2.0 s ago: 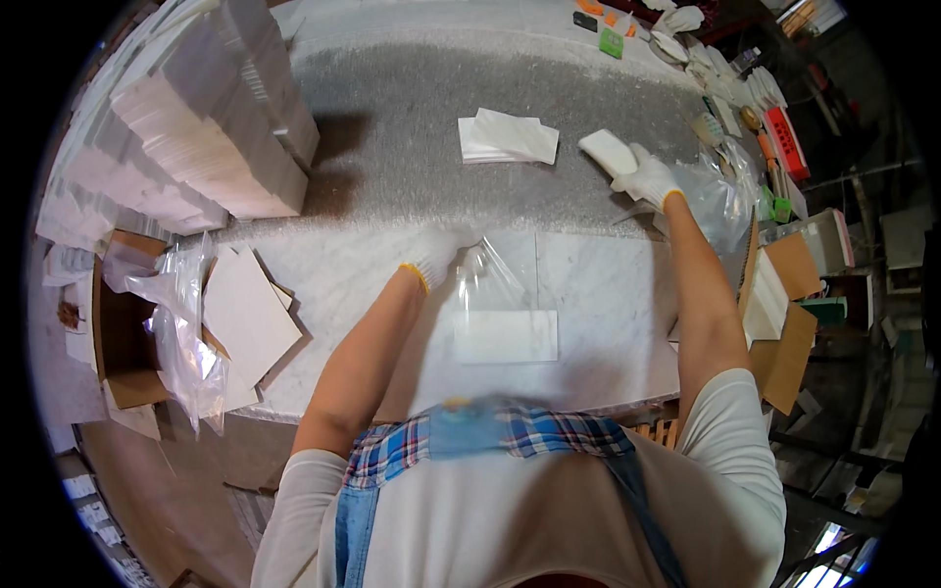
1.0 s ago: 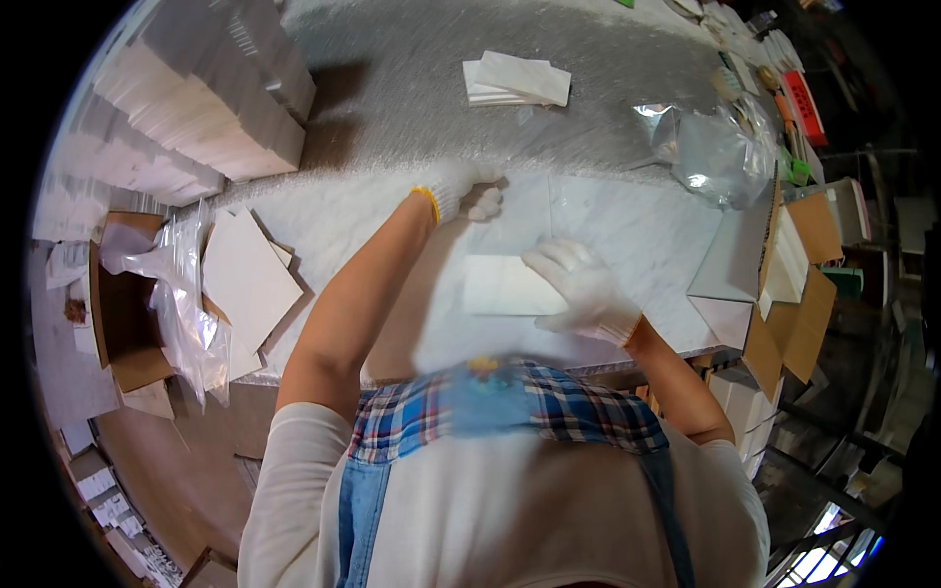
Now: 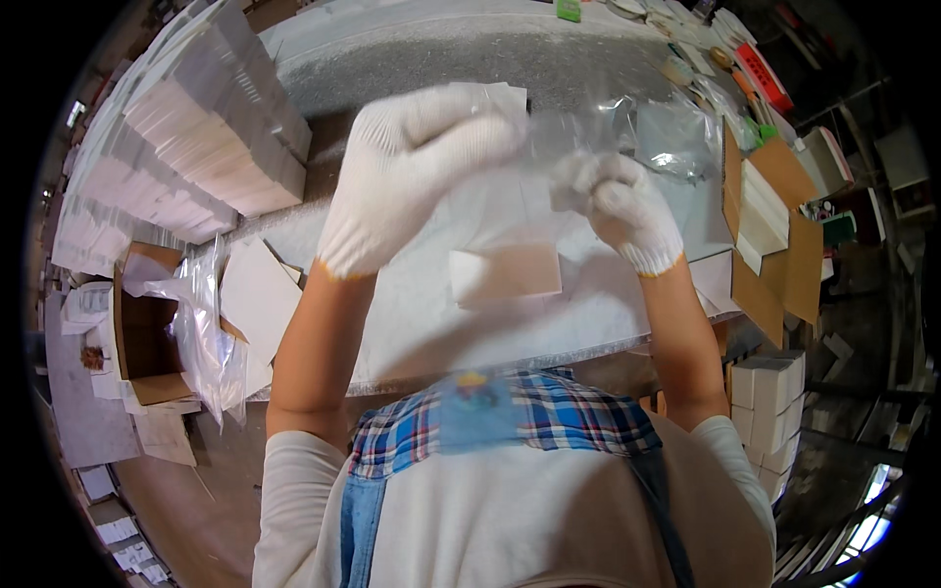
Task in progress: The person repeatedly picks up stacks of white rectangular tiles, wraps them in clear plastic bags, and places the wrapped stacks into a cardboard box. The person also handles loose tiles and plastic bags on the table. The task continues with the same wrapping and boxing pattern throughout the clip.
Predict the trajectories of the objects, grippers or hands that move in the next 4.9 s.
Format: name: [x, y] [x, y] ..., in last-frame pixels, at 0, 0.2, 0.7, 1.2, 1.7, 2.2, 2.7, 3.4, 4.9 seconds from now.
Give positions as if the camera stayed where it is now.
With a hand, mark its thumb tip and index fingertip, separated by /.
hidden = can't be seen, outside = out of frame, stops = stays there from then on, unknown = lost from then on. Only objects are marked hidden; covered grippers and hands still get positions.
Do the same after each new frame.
small bunch of white tiles: [497, 97] [497, 97] [497, 97] [497, 97] [485, 100] [479, 96] [480, 103] [519, 251] [509, 266]
clear plastic wrapping sheet: [541, 159] [550, 325] [507, 321] [499, 330] [503, 335] [508, 331] [512, 331] [500, 335] [507, 217]
left hand: [507, 133]/[513, 134] [510, 377]/[512, 358] [485, 400]/[484, 396] [486, 221]/[478, 205] [489, 129]/[497, 91] [483, 122]/[470, 87] [481, 124]/[470, 93] [522, 277]/[502, 226] [503, 288]/[490, 229]
right hand: [592, 200]/[577, 184] [598, 331]/[587, 315] [528, 394]/[532, 389] [525, 386]/[528, 388] [516, 402]/[505, 393] [515, 397]/[504, 388] [517, 391]/[507, 387] [508, 390]/[504, 391] [546, 199]/[544, 189]

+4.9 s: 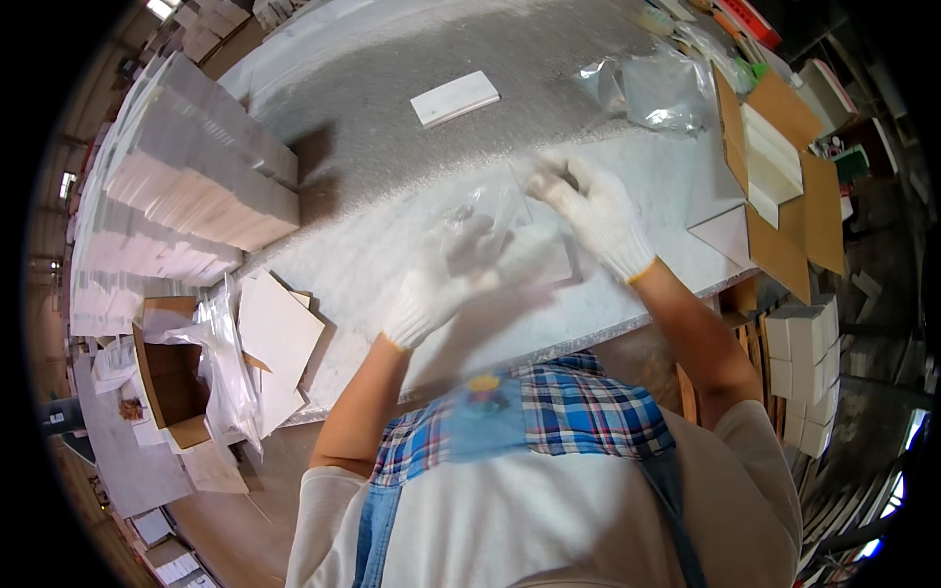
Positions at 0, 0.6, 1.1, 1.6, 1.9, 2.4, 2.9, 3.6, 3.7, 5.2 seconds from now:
small bunch of white tiles: [454, 98] [454, 98] [462, 99] [466, 107] [501, 211] [516, 253] [506, 255] [506, 255] [506, 255] [516, 250]
clear plastic wrapping sheet: [497, 209] [486, 223] [483, 226] [477, 223] [481, 199] [473, 214] [493, 196] [498, 202] [517, 245] [518, 271]
left hand: [504, 284]/[484, 223] [442, 200]/[429, 196] [458, 124]/[448, 88] [461, 136]/[448, 94] [485, 254]/[477, 180] [519, 292]/[502, 224] [434, 238]/[413, 219] [455, 208]/[457, 197] [469, 269]/[472, 247] [471, 274]/[483, 233]
right hand: [533, 184]/[532, 172] [511, 192]/[519, 190] [510, 189]/[520, 192] [511, 189]/[518, 192] [512, 189]/[515, 189] [510, 183]/[513, 185] [512, 157]/[509, 156] [546, 182]/[539, 173] [566, 233]/[559, 222] [561, 282]/[561, 261]

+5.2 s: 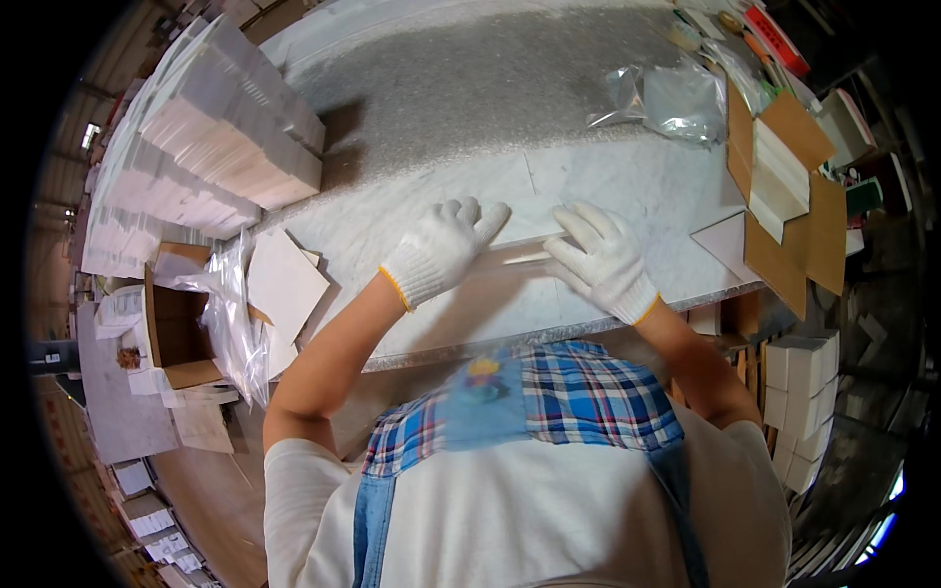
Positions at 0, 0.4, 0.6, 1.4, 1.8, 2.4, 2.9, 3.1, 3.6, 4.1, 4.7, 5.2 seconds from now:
stack of white tiles layered in plastic: [520, 245] [520, 237] [523, 234] [518, 267] [518, 252] [519, 251] [515, 254] [514, 259] [710, 231] [807, 209] [782, 217] [792, 209]
clear plastic wrapping sheet: [520, 250] [523, 247] [526, 243] [518, 264] [519, 250] [519, 252] [514, 255] [509, 259] [699, 228] [803, 206] [776, 217] [782, 216]
left hand: [477, 248]/[493, 211] [499, 272]/[502, 219] [490, 255]/[481, 205] [499, 304]/[469, 247] [504, 298]/[466, 220] [512, 303]/[450, 216] [497, 298]/[473, 219] [483, 306]/[462, 228] [685, 299]/[600, 116] [784, 217]/[776, 135] [753, 220]/[765, 153] [735, 217]/[755, 147]
right hand: [560, 263]/[561, 242] [587, 256]/[590, 229] [591, 223]/[586, 215] [545, 294]/[566, 224] [543, 291]/[561, 203] [558, 251]/[574, 209] [549, 294]/[542, 208] [538, 305]/[538, 224] [704, 305]/[721, 176] [807, 257]/[822, 194] [782, 262]/[799, 210] [786, 286]/[796, 240]

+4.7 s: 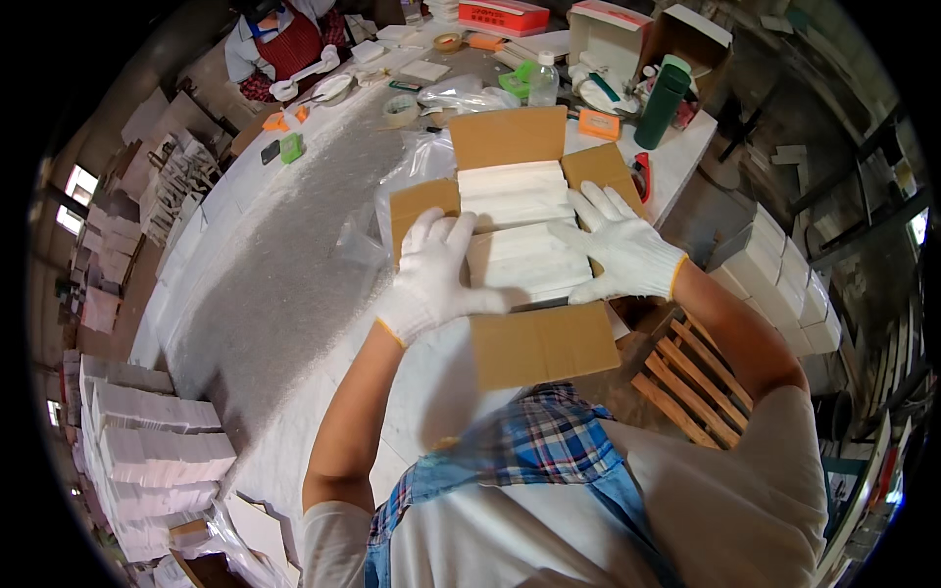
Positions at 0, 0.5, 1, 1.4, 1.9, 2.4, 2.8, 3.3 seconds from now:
white cardboard box with brown inner flaps: [522, 243] [522, 243] [522, 243] [521, 233] [522, 238] [526, 236] [536, 228] [544, 225]
left hand: [499, 298]/[469, 215] [462, 328]/[420, 255] [462, 347]/[374, 298] [514, 326]/[479, 291] [506, 284]/[487, 277] [498, 286]/[461, 251] [509, 306]/[479, 229] [517, 290]/[502, 231]
right hand: [577, 293]/[561, 219] [583, 327]/[569, 264] [552, 180]/[543, 130] [527, 136]/[520, 114] [538, 214]/[532, 185] [539, 254]/[532, 191] [538, 254]/[532, 195] [631, 141]/[620, 133]

